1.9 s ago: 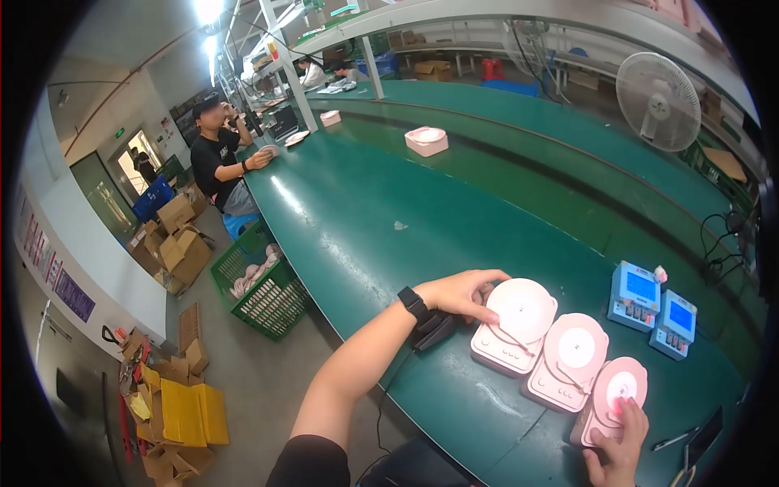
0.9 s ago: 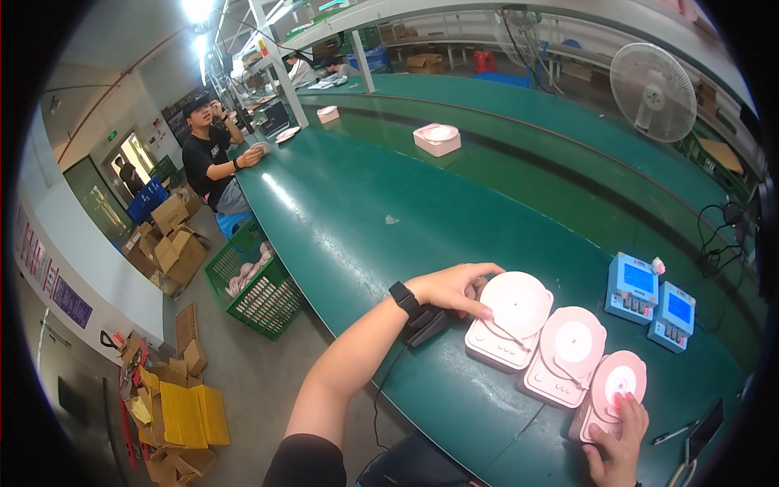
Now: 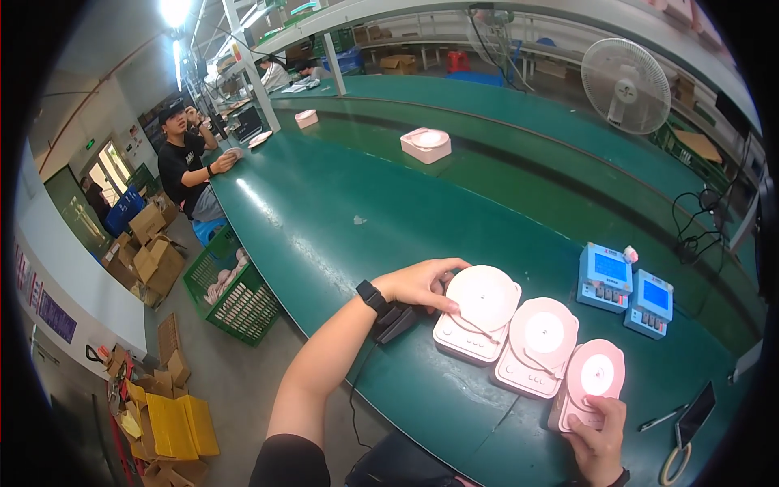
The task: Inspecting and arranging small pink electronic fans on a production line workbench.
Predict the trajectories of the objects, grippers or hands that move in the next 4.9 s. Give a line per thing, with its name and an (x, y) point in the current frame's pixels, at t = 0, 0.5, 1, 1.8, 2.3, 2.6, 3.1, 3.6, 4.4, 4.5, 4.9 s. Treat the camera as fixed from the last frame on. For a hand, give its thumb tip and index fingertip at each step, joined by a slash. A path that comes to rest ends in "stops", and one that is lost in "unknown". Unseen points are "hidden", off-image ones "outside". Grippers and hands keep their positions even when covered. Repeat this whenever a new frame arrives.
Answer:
pink turntable-shaped device: (588, 387) (588, 390) (587, 391) (698, 363) (723, 337) (724, 312) (728, 306) (744, 323) stops
pink turntable-shaped device: (537, 347) (537, 347) (537, 347) (537, 347) (537, 347) (591, 371) (598, 376) (598, 376) (603, 372) stops
pink turntable-shaped device: (477, 313) (477, 314) (478, 313) (481, 313) (505, 328) (532, 343) (548, 350) stops
pink turntable-shaped device: (426, 145) (426, 145) (426, 145) (426, 145) (426, 145) (426, 145) (426, 145) (535, 175) (492, 285) (486, 308) (483, 320)
left hand: (456, 311)/(471, 273) (456, 313)/(472, 274) (452, 321)/(474, 273) (456, 324)/(478, 275) (476, 342)/(498, 285) (505, 360)/(525, 298) (511, 240)/(515, 194) (513, 198)/(537, 167) (476, 298)/(467, 236) (478, 302)/(471, 239) (470, 320)/(492, 262)
right hand: (564, 441)/(577, 404) (573, 434)/(575, 421) (575, 433)/(576, 422) (708, 384)/(718, 365) (728, 355)/(736, 341) (725, 321)/(736, 303) (715, 339)/(726, 320) (609, 449)/(632, 387) (590, 419)/(612, 378) stops

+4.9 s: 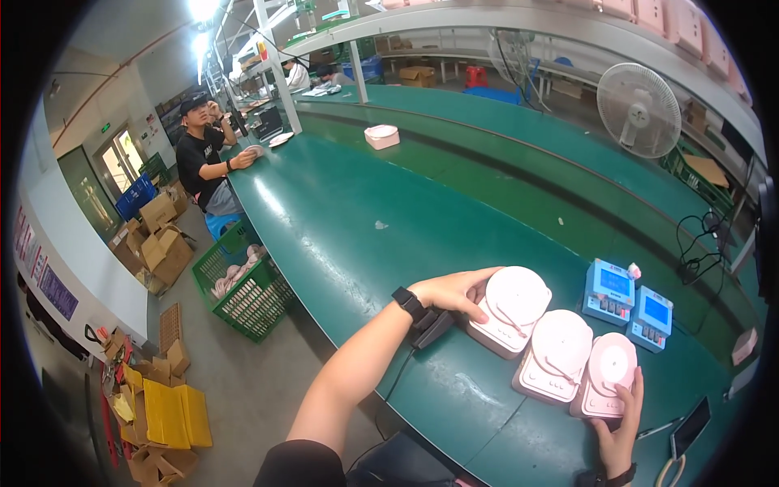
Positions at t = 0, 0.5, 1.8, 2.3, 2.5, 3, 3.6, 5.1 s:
pink turntable-shaped device: (606, 376) (628, 372) (638, 376) stops
pink turntable-shaped device: (554, 356) (554, 356) (554, 356) (564, 357) (576, 365) (569, 361) (569, 360) (575, 372)
pink turntable-shaped device: (509, 310) (510, 314) (523, 322) (510, 319) (527, 327) (520, 324) hidden (522, 327)
left hand: (483, 326)/(505, 273) (481, 328)/(503, 273) (482, 346)/(500, 285) (483, 320)/(494, 285) (503, 326)/(514, 290) (499, 321)/(509, 285) unknown
right hand: (594, 424)/(618, 389) (616, 416)/(641, 384) (610, 417)/(649, 392) (563, 391)/(593, 342) (574, 401)/(595, 356) (569, 397)/(588, 356) (566, 395)/(586, 357) (546, 421)/(552, 402)

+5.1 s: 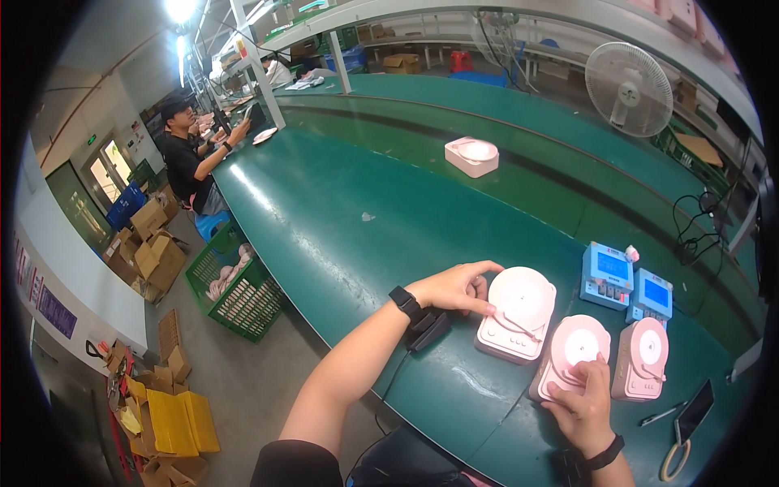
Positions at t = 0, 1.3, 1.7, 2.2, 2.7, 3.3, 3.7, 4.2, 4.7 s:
pink turntable-shaped device: (641, 359) (641, 359) (641, 359) (641, 359) (641, 359) (621, 356) stops
pink turntable-shaped device: (573, 362) (728, 298) (726, 292) (728, 305) hidden hidden hidden hidden hidden
pink turntable-shaped device: (516, 314) (566, 355) stops
pink turntable-shaped device: (471, 156) (515, 176) (531, 160) (504, 250) (505, 283) (511, 298) (510, 299) (508, 299) (503, 297)
left hand: (490, 312)/(501, 273) (483, 179)/(518, 154) (502, 174)/(522, 133) (482, 267)/(490, 209) (461, 307)/(481, 242) (465, 319)/(486, 254) (462, 326)/(484, 258) (460, 325)/(484, 257) (468, 282)/(475, 253)
right hand: (547, 410)/(552, 391) (728, 309)/(730, 303) (735, 293)/(736, 290) (722, 322)/(727, 319) (674, 362)/(677, 342) (622, 382)/(635, 350) (619, 386)/(634, 353) stops

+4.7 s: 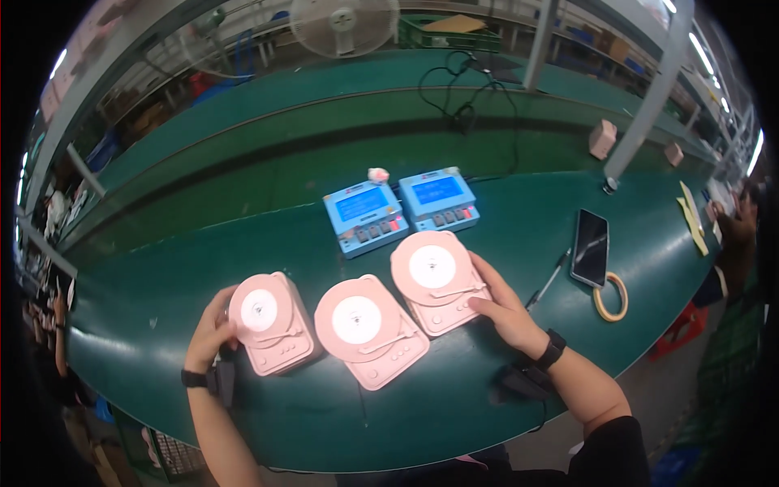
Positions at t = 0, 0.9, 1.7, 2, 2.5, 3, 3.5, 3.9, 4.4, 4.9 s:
pink turntable-shaped device: (439, 281) (438, 282) (422, 297) (422, 289) (425, 295) (424, 300) (421, 301) (421, 301) (422, 301) (518, 225)
pink turntable-shaped device: (271, 321) (294, 309) (299, 305) (290, 309) (290, 310) (288, 310) (286, 312) (284, 315) stops
left hand: (240, 327)/(241, 288) (249, 290)/(256, 282) (256, 288)/(261, 277) (252, 294)/(256, 284) (252, 294)/(255, 285) (250, 294)/(255, 285) (250, 296)/(256, 288) (248, 297)/(252, 289) (245, 299)/(250, 289) (240, 299)/(248, 293)
right hand: (469, 305)/(468, 255) (478, 294)/(476, 239) (462, 325)/(451, 310) (461, 331)/(458, 315) (459, 332)/(458, 315) (462, 337)/(458, 319) (463, 339)/(458, 320) (461, 340)/(456, 323) (458, 342)/(452, 325) (537, 259)/(543, 238)

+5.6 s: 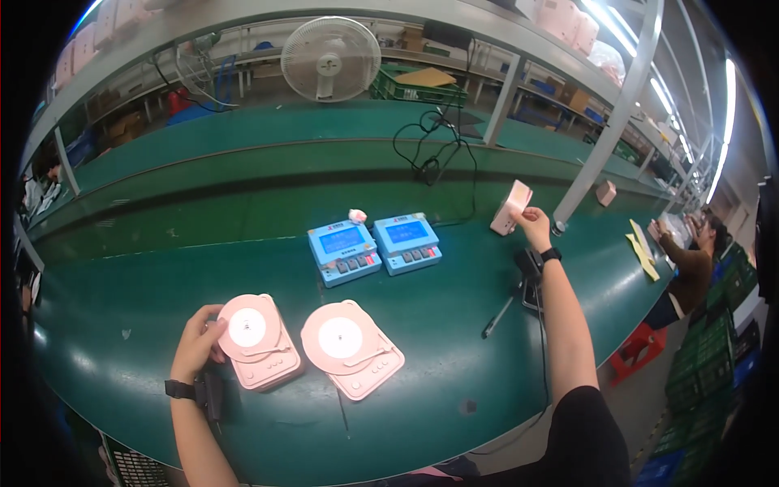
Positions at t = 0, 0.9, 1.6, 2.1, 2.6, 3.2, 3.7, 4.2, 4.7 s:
pink turntable-shaped device: (511, 207) (495, 208) (495, 208) (495, 208) (495, 208) (495, 208) (495, 208) (495, 208) hidden
pink turntable-shaped device: (351, 348) (351, 348) (365, 339) (362, 338) (363, 340) (356, 339) (361, 336) stops
pink turntable-shaped device: (259, 341) (270, 358) (301, 378) (300, 377) (301, 379) (297, 378) (307, 376) stops
left hand: (220, 319)/(224, 314) (242, 339)/(237, 333) (266, 348)/(269, 332) (267, 349)/(269, 333) (268, 351)/(271, 334) (272, 350)/(274, 333) (282, 343)/(281, 329) stops
right hand: (511, 213)/(518, 209) (398, 359)/(385, 308) (397, 361)/(386, 310) (394, 362)/(379, 319) (394, 362)/(380, 317) (394, 385)/(377, 352) (403, 379)/(387, 369) (404, 379)/(388, 370) unknown

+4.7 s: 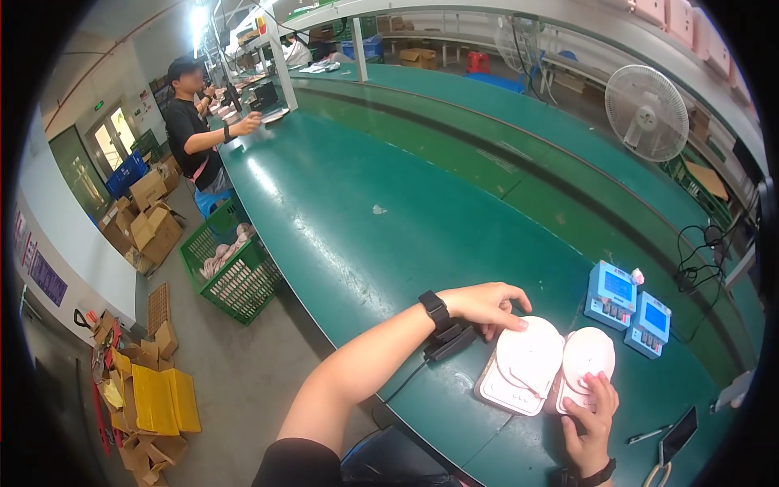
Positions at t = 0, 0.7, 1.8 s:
left hand: (525, 329)/(523, 313) (511, 315)/(514, 305) (306, 181)/(280, 162)

